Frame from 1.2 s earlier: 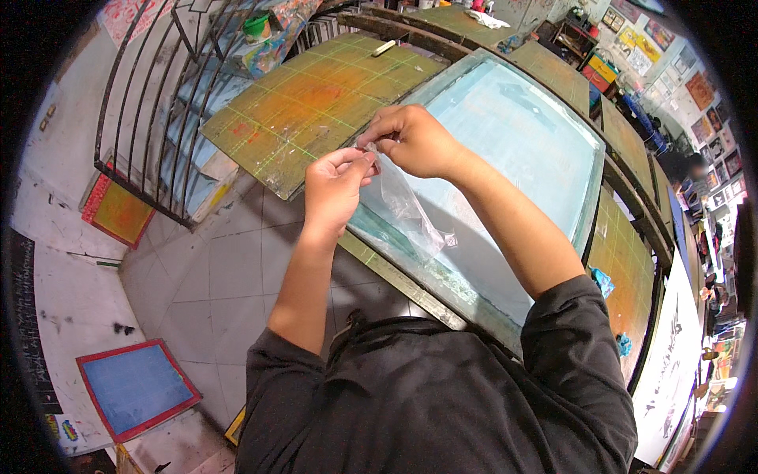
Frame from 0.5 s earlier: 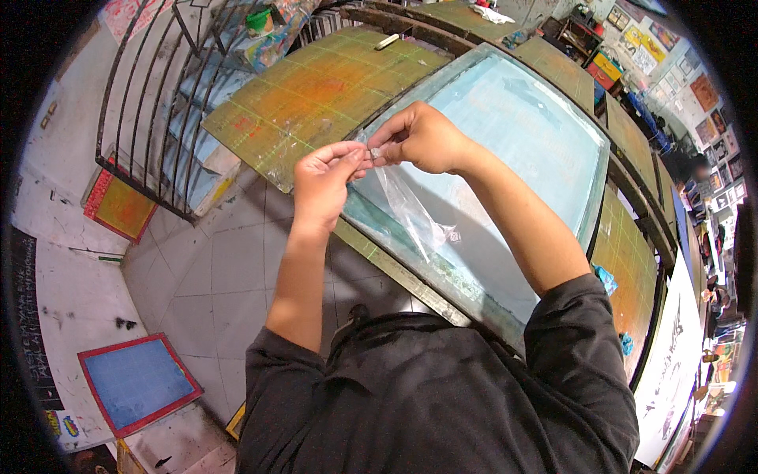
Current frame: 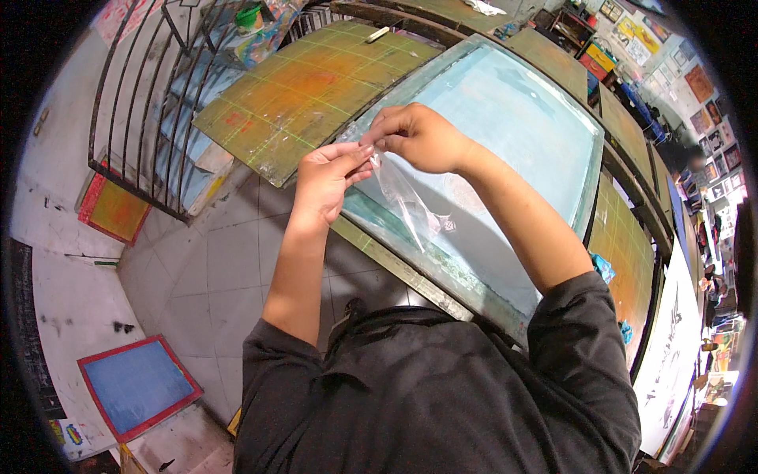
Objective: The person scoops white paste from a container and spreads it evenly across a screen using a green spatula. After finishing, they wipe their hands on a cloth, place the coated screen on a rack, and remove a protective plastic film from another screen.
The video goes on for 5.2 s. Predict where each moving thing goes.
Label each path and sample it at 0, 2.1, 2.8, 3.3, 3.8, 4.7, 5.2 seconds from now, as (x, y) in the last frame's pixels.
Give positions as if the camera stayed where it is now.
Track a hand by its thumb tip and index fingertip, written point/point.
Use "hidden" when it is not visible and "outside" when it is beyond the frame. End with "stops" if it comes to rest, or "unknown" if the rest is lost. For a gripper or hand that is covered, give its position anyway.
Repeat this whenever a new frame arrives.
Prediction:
clear plastic film: (406, 201) (430, 197) (430, 197) hidden hidden hidden hidden
left hand: (365, 148)/(368, 147) (302, 302)/(306, 304) (274, 431)/(280, 434) (174, 322)/(176, 322) (174, 280)/(175, 285) (257, 63)/(259, 65) (333, 13)/(335, 16)
right hand: (375, 142)/(368, 141) (517, 384)/(521, 388) (370, 345)/(373, 345) (304, 277)/(306, 279) (286, 212)/(288, 216) (307, 137)/(309, 140) (359, 63)/(363, 68)

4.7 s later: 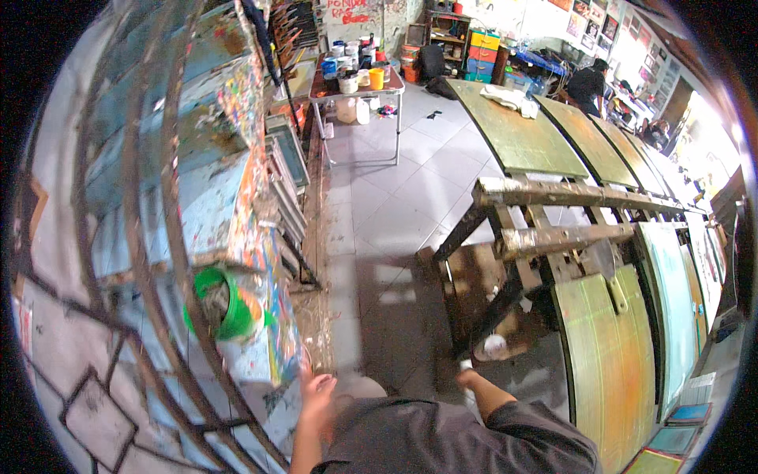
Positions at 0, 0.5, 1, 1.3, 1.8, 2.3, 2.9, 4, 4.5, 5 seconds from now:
left hand: (334, 379)/(331, 374) (346, 203)/(345, 203) (387, 121)/(387, 125) (386, 102)/(386, 105) (414, 77)/(415, 80) (438, 73)/(437, 76) (452, 64)/(451, 68) (452, 78)/(449, 80) (461, 24)/(459, 23) (459, 6)/(451, 4)
right hand: (452, 383)/(453, 383) (404, 250)/(408, 251) (433, 205)/(435, 205) (422, 159)/(424, 163) (451, 126)/(453, 130) (493, 135)/(494, 140) (507, 116)/(507, 121) (504, 76)/(503, 77) (502, 60)/(501, 60) (495, 53)/(495, 55)

